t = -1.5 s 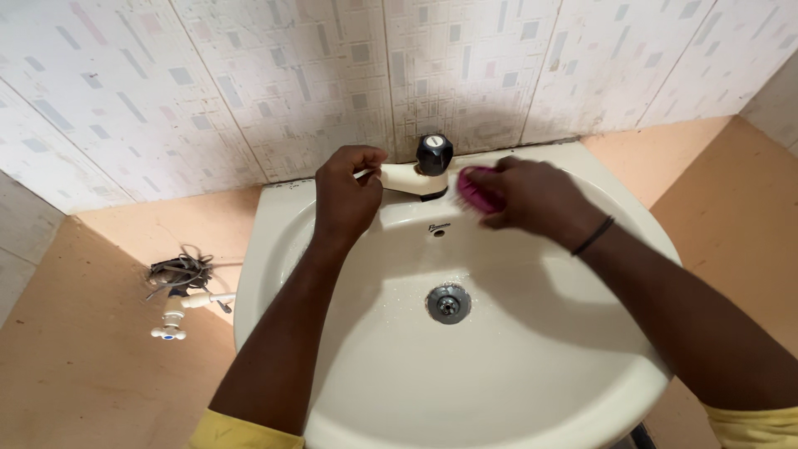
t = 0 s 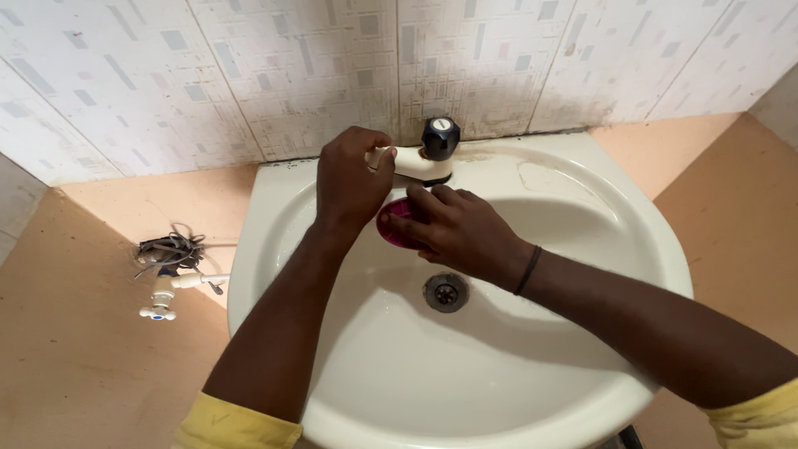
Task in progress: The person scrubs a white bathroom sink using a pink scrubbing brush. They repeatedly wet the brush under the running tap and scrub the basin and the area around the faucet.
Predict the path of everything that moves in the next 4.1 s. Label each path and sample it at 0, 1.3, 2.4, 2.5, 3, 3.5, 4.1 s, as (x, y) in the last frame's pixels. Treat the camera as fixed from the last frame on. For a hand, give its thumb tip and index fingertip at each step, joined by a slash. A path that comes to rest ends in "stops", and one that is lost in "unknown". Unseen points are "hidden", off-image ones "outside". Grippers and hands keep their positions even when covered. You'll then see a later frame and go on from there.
pink scrubbing brush: (403, 224) (501, 162) (536, 167) (535, 166) (533, 166) (528, 159) (493, 157)
left hand: (392, 153)/(386, 143) (392, 154)/(388, 150) (393, 155)/(389, 149) (394, 156)/(390, 148) (396, 155)/(391, 147) (396, 154)/(392, 148) (407, 160)/(403, 153)
right hand: (424, 256)/(388, 219) (496, 191)/(497, 143) (515, 179)/(541, 174) (512, 180)/(533, 164) (510, 182)/(531, 164) (506, 176)/(530, 160) (484, 177)/(493, 143)

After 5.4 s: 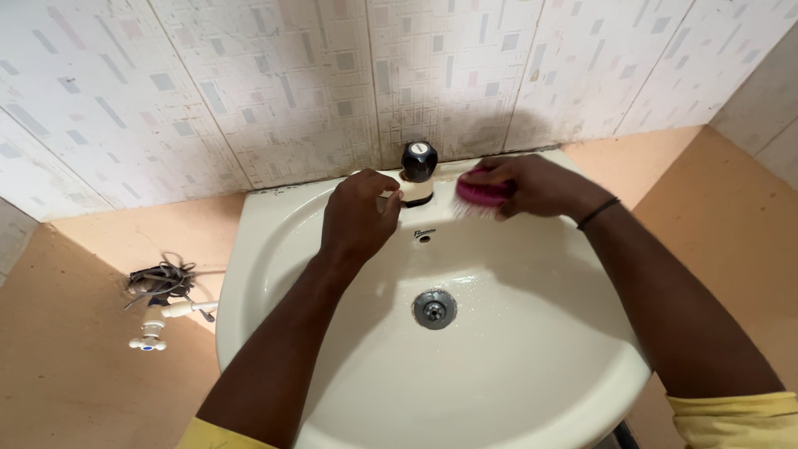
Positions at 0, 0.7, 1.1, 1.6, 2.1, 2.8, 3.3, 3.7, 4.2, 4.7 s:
pink scrubbing brush: (483, 193) (489, 187) (472, 197) (455, 208) (438, 222) (467, 196) (422, 230) (513, 181) (483, 186) (434, 217)
left hand: (398, 196)/(394, 192) (393, 191)/(389, 184) (383, 183)/(379, 176) (384, 185)/(378, 177) (387, 186)/(383, 178) (384, 182)/(380, 174) (389, 187)/(384, 181) stops
right hand: (499, 222)/(471, 178) (494, 215)/(473, 171) (484, 229)/(457, 182) (473, 236)/(444, 193) (463, 257)/(426, 219) (478, 227)/(449, 180) (437, 264)/(411, 218) (504, 207)/(508, 166) (476, 214)/(477, 175) (449, 250)/(424, 205)

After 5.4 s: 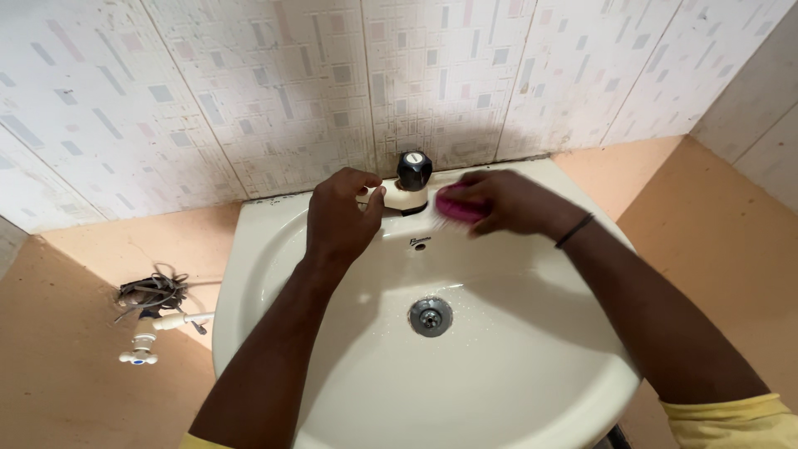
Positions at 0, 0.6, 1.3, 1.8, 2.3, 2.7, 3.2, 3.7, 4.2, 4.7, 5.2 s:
pink scrubbing brush: (460, 206) (481, 185) (475, 186) (487, 184) (474, 185) (464, 190) (439, 205) (434, 207) (429, 210) (431, 208) (437, 210)
right hand: (474, 236)/(447, 191) (485, 216)/(466, 170) (476, 214)/(464, 169) (479, 209)/(479, 168) (465, 209)/(462, 171) (456, 215)/(452, 181) (439, 231)/(432, 198) (436, 228)/(424, 193) (437, 232)/(423, 197) stops

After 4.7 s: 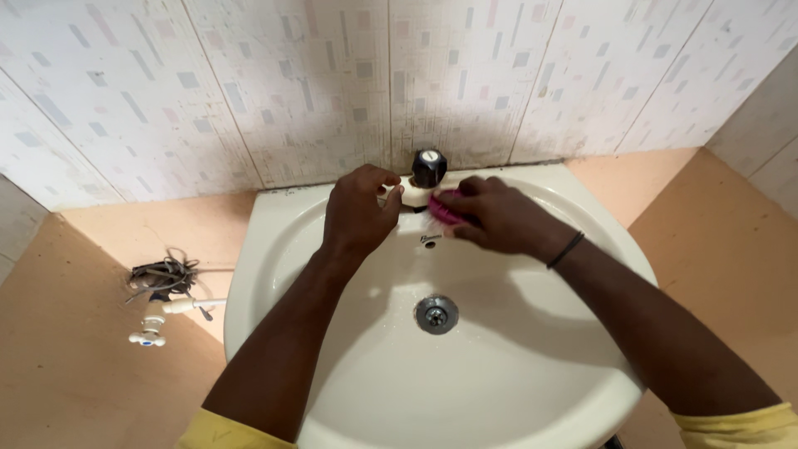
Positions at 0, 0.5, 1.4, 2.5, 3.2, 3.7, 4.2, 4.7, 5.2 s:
pink scrubbing brush: (448, 208) (453, 210) (487, 206) (459, 209) (440, 228) (501, 193) (498, 185) (487, 190) (479, 197)
left hand: (400, 191)/(395, 183) (401, 189)/(396, 182) (401, 190)/(396, 183) (372, 189)/(366, 182) stops
right hand: (454, 232)/(441, 196) (456, 236)/(443, 197) (489, 234)/(474, 192) (465, 236)/(449, 194) (452, 264)/(428, 220) (496, 220)/(495, 180) (489, 207)/(491, 171) (477, 212)/(478, 175) (472, 219)/(472, 185)

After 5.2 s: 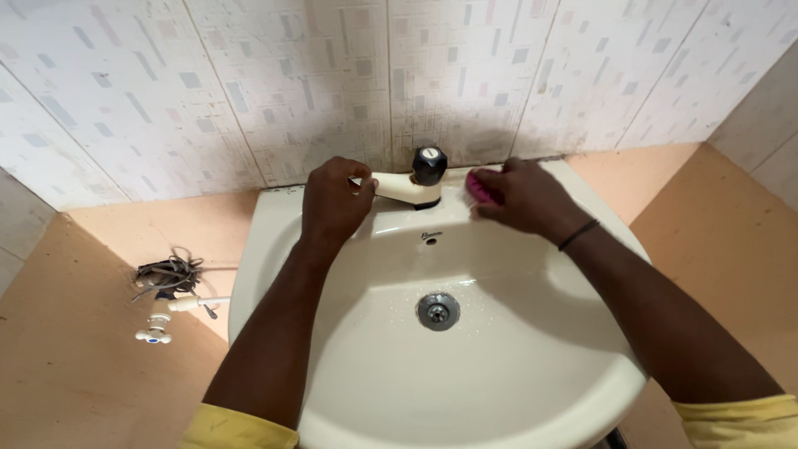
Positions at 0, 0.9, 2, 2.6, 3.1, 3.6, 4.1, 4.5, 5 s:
pink scrubbing brush: (481, 188) (477, 196) (428, 216) (514, 188) (464, 199) (415, 228) (396, 232) (287, 247) (477, 212)
left hand: (375, 181)/(368, 175) (374, 181)/(368, 176) (377, 183)/(369, 178) (376, 183)/(369, 176) (377, 182)/(368, 176) (357, 164)/(346, 158) (345, 154)/(337, 149) (347, 152)/(339, 148) (337, 147)/(328, 143)
right hand: (475, 210)/(474, 176) (487, 224)/(465, 180) (434, 245)/(416, 209) (514, 221)/(506, 173) (460, 229)/(457, 185) (420, 259)/(403, 213) (399, 258)/(379, 219) (312, 278)/(310, 258) (481, 234)/(462, 196)

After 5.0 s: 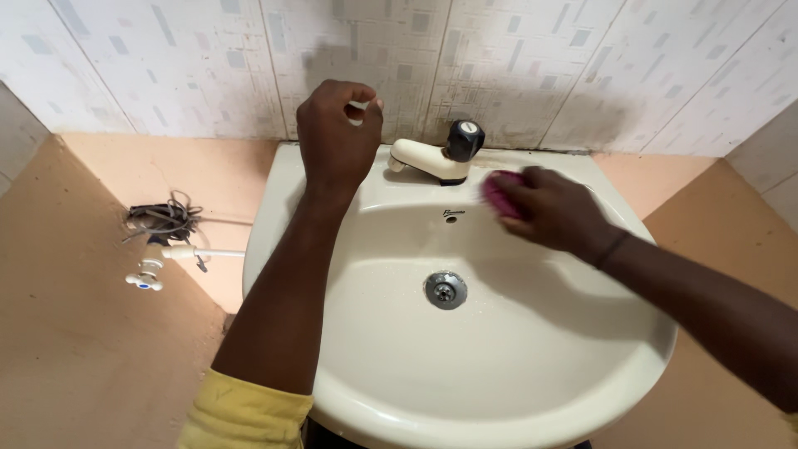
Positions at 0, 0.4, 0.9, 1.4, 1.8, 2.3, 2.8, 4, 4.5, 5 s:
pink scrubbing brush: (505, 197) (503, 195) (420, 205) (413, 188) (422, 192) (434, 196) (445, 200) (523, 195) (523, 166) (530, 169)
left hand: (378, 103)/(370, 97) (382, 104)/(374, 98) (398, 155)/(387, 140) (389, 125)/(369, 126) (349, 79)/(337, 93) (347, 82)/(337, 97) (354, 87)/(344, 97) (380, 101)/(371, 104) (381, 100)/(373, 104) (394, 112)/(385, 115)
right hand: (504, 220)/(493, 178) (501, 219)/(497, 170) (429, 244)/(414, 177) (400, 214)/(413, 178) (334, 215)/(338, 189) (331, 202)/(342, 172) (442, 231)/(437, 186) (522, 224)/(519, 180) (514, 185)/(525, 170) (521, 184)/(534, 167)

